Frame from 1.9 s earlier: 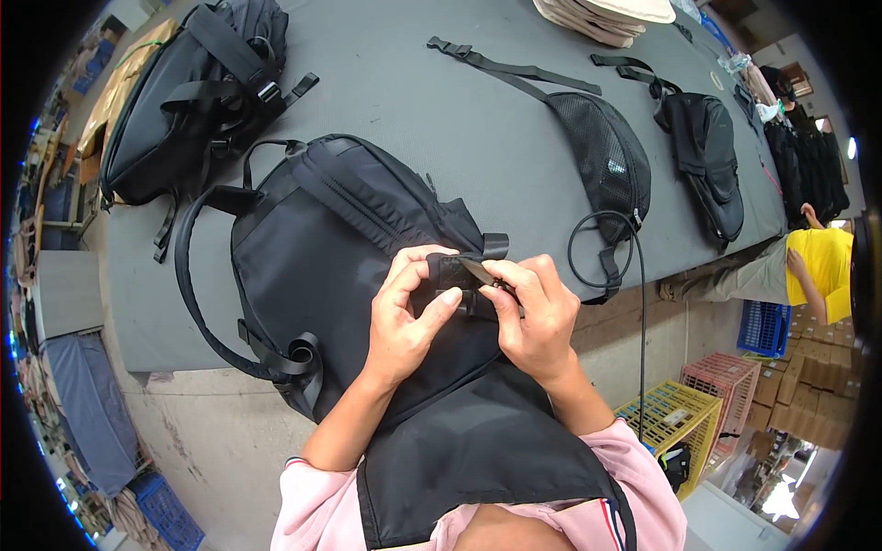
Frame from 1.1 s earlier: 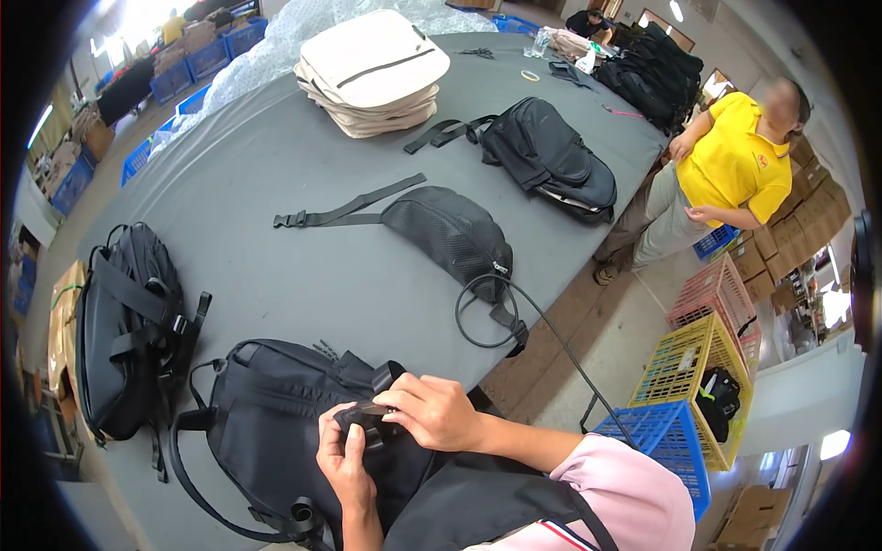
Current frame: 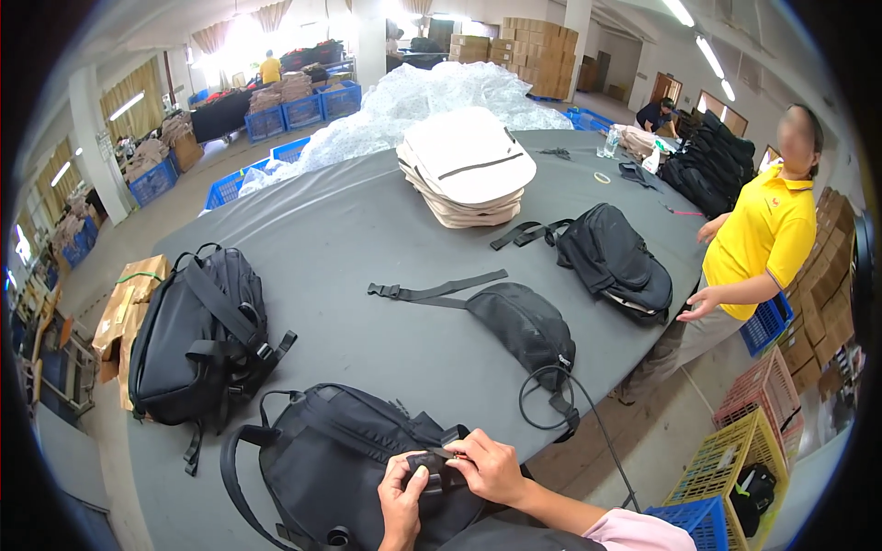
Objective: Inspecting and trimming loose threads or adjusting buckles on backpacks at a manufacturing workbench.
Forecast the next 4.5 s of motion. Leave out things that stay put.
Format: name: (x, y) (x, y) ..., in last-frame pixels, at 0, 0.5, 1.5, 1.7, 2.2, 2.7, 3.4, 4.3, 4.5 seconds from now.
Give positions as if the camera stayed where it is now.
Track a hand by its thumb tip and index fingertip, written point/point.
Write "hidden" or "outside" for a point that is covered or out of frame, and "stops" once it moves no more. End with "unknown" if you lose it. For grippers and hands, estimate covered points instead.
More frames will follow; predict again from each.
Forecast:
black backpack: (351, 471) (359, 460) (365, 468) (359, 478) (361, 473) (360, 468) (354, 433) (358, 472) (362, 479)
thread snips with orange cord: (449, 456) (453, 455) (455, 449) (456, 463) (455, 462) (452, 473) (401, 457) (447, 432) (444, 424)
left hand: (426, 472)/(428, 462) (426, 472)/(427, 460) (421, 462)/(421, 449) (420, 470)/(426, 461) (429, 472)/(424, 466) (413, 492)/(406, 487) (433, 473)/(411, 448) (464, 481)/(422, 481) (453, 475)/(429, 466)
right hand: (450, 464)/(450, 450) (452, 461)/(453, 447) (457, 457)/(459, 438) (453, 470)/(454, 452) (457, 466)/(454, 452) (442, 474)/(442, 457) (407, 462)/(418, 448) (429, 435)/(418, 432) (435, 432)/(422, 443)

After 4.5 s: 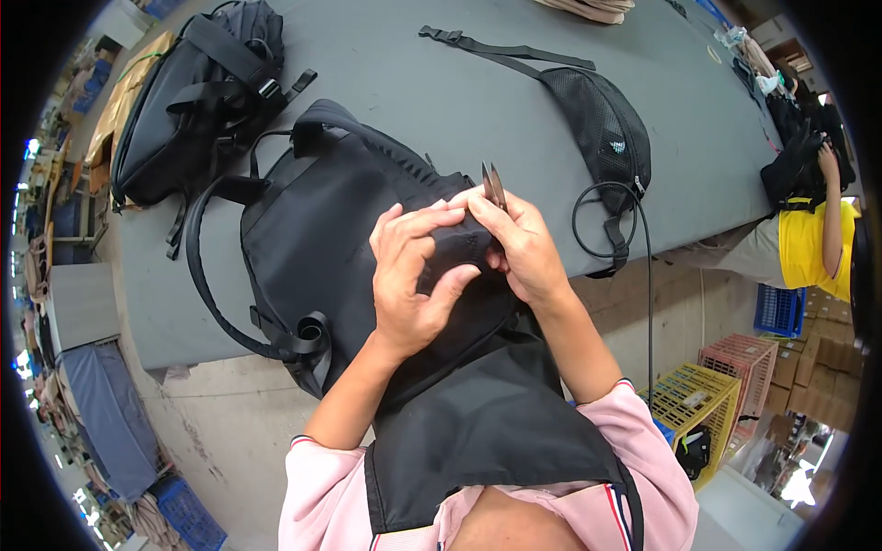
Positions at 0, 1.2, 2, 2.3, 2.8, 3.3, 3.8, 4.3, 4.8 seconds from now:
black backpack: (356, 248) (356, 245) (377, 247) (378, 243) (381, 259) (397, 243) (389, 253) (390, 253) (368, 255)
thread snips with orange cord: (495, 190) (497, 240) (543, 228) (540, 227) (530, 232) (535, 255) (520, 298) (533, 276) (561, 261)
left hand: (482, 271)/(455, 247) (472, 258)/(456, 233) (348, 242)/(364, 254) (328, 254)/(332, 253) (299, 276)/(315, 259) (442, 292)/(417, 245) (492, 254)/(491, 242) (505, 249)/(504, 224) (482, 230)/(483, 183)
right hand: (478, 198)/(454, 210) (496, 246)/(503, 227) (516, 226)/(521, 217) (515, 226)/(508, 229) (509, 229)/(501, 233) (509, 257)/(509, 254) (490, 298)/(510, 276) (499, 294)/(505, 277) (540, 259)/(532, 259)

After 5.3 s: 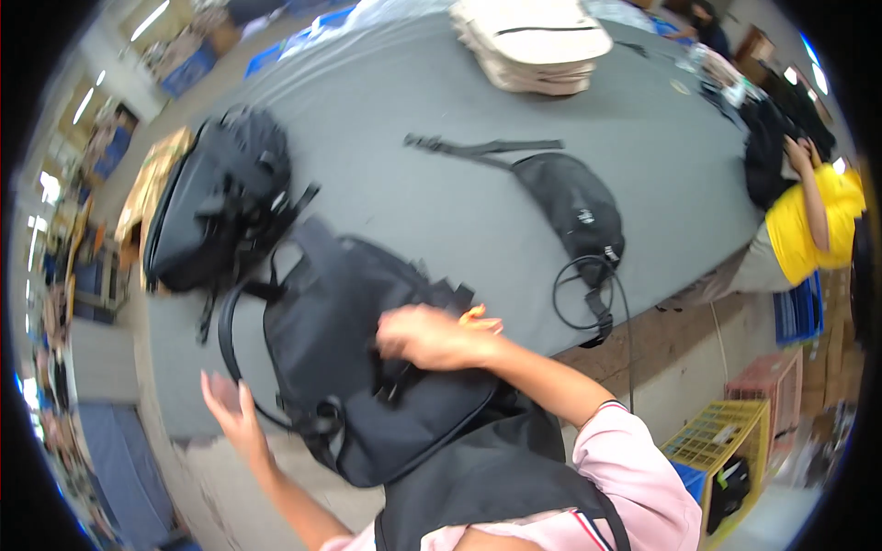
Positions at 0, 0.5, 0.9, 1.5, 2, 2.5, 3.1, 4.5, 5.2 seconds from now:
black backpack: (372, 361) (423, 363) (382, 351) (382, 351) (370, 345) (370, 345) (370, 345) (361, 359) (680, 72)
thread snips with orange cord: (393, 347) (441, 404) (484, 450) (377, 286) (398, 292) (399, 294) (401, 290) (474, 314) (705, 303)
left hand: (244, 387)/(211, 375) (280, 399)/(256, 359) (253, 351)/(234, 326) (430, 361)/(429, 329) (426, 358)/(428, 331) unknown
right hand: (390, 351)/(387, 348) (438, 431)/(412, 421) (488, 458)/(456, 443) (370, 295)/(369, 297) (393, 298)/(388, 299) (394, 298)/(389, 297) (395, 298)/(390, 295) (452, 338)/(464, 319) (708, 289)/(692, 274)

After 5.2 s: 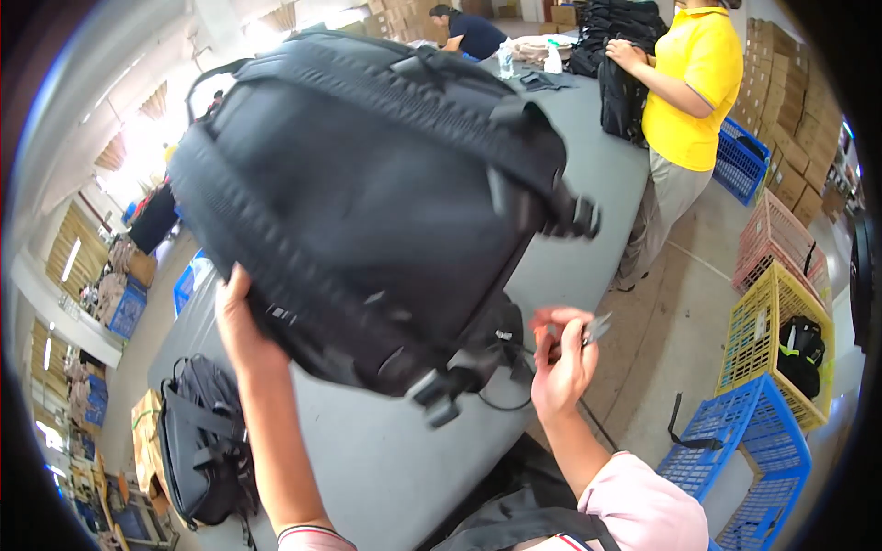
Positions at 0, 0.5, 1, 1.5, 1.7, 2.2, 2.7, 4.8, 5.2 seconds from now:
black backpack: (379, 207) (543, 188) stops
black backpack: (200, 445) (200, 445) (200, 445) (204, 437) (202, 448) (352, 475) (381, 472) (386, 479) (386, 479)
thread snips with orange cord: (590, 332) (557, 340) (457, 403) (451, 397) (446, 401) (479, 366) (468, 378) (402, 442) (403, 440)
left hand: (246, 258)/(252, 244) (459, 232)/(436, 228) (204, 453)/(177, 437) (204, 498)/(184, 475) (195, 491)/(184, 473) (398, 546)/(392, 515) (307, 506)/(283, 481) unknown
right hand: (585, 318)/(560, 319) (544, 332)/(526, 337) (442, 407)/(438, 418) (440, 402)/(437, 410) (437, 405)/(434, 412) (468, 365)/(458, 373) (454, 378)/(446, 389) (397, 446)/(399, 445) (399, 444)/(401, 442)

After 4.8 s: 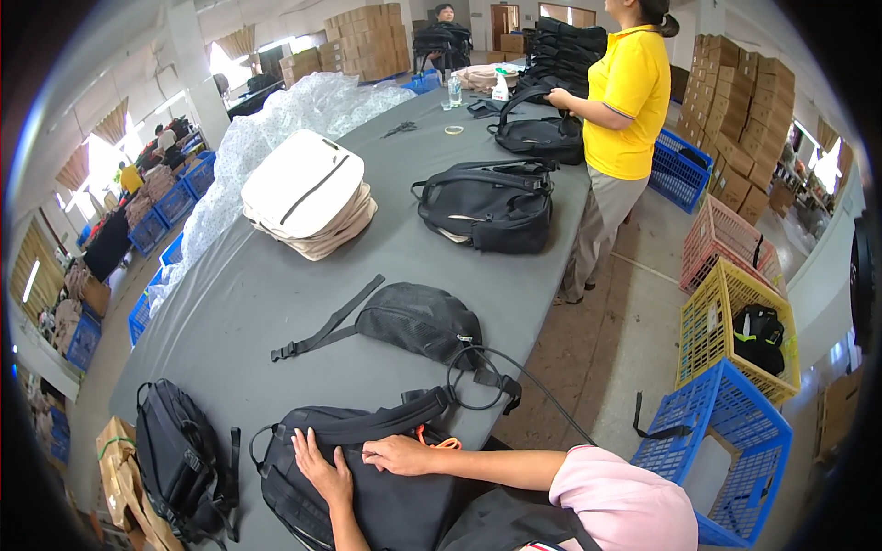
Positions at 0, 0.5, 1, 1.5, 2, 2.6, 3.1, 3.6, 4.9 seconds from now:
black backpack: (365, 482) (365, 482) (365, 482) (365, 494) (357, 496) (374, 501) (382, 479) (376, 476) (330, 476)
thread snips with orange cord: (372, 455) (374, 453) (372, 454) (383, 420) (409, 421) (450, 449) (362, 407) (306, 403) (316, 406)
right hand: (369, 459)/(370, 459) (370, 456)/(372, 455) (371, 460)/(370, 458) (376, 422)/(379, 422) (404, 438)/(399, 423) (445, 464)/(447, 449) (352, 408)/(359, 410) (306, 410)/(304, 401) (322, 407)/(311, 400)

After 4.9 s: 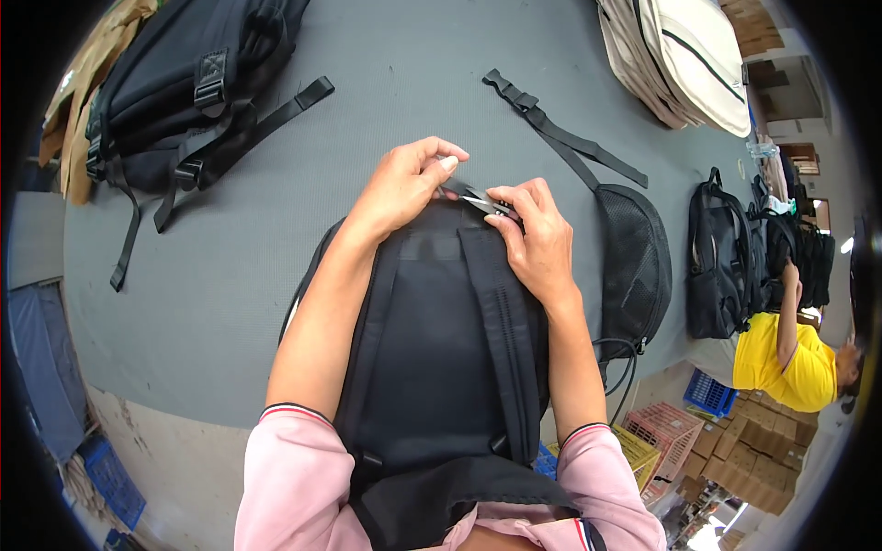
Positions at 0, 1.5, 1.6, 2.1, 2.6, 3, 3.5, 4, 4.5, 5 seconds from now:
black backpack: (430, 337) (426, 344) (427, 342) (427, 343) (431, 337) (422, 333) (412, 330) stops
thread snips with orange cord: (491, 207) (504, 210) (492, 213) (489, 211) (490, 204) (458, 166) (439, 183) (432, 198) stops
left hand: (452, 159)/(462, 160) (463, 176)/(463, 172) (464, 175)/(464, 167) (463, 177)/(463, 157) (457, 172)/(456, 149) (397, 157)/(415, 130) (386, 194)/(418, 138) (391, 195)/(422, 138) stops
right hand: (495, 215)/(498, 195) (503, 213)/(509, 193) (500, 219)/(498, 202) (505, 218)/(501, 204) (494, 209)/(495, 195) (444, 175)/(448, 154) (448, 195)/(453, 173) (448, 208)/(443, 191) (445, 205)/(443, 187) (440, 213)/(440, 196)

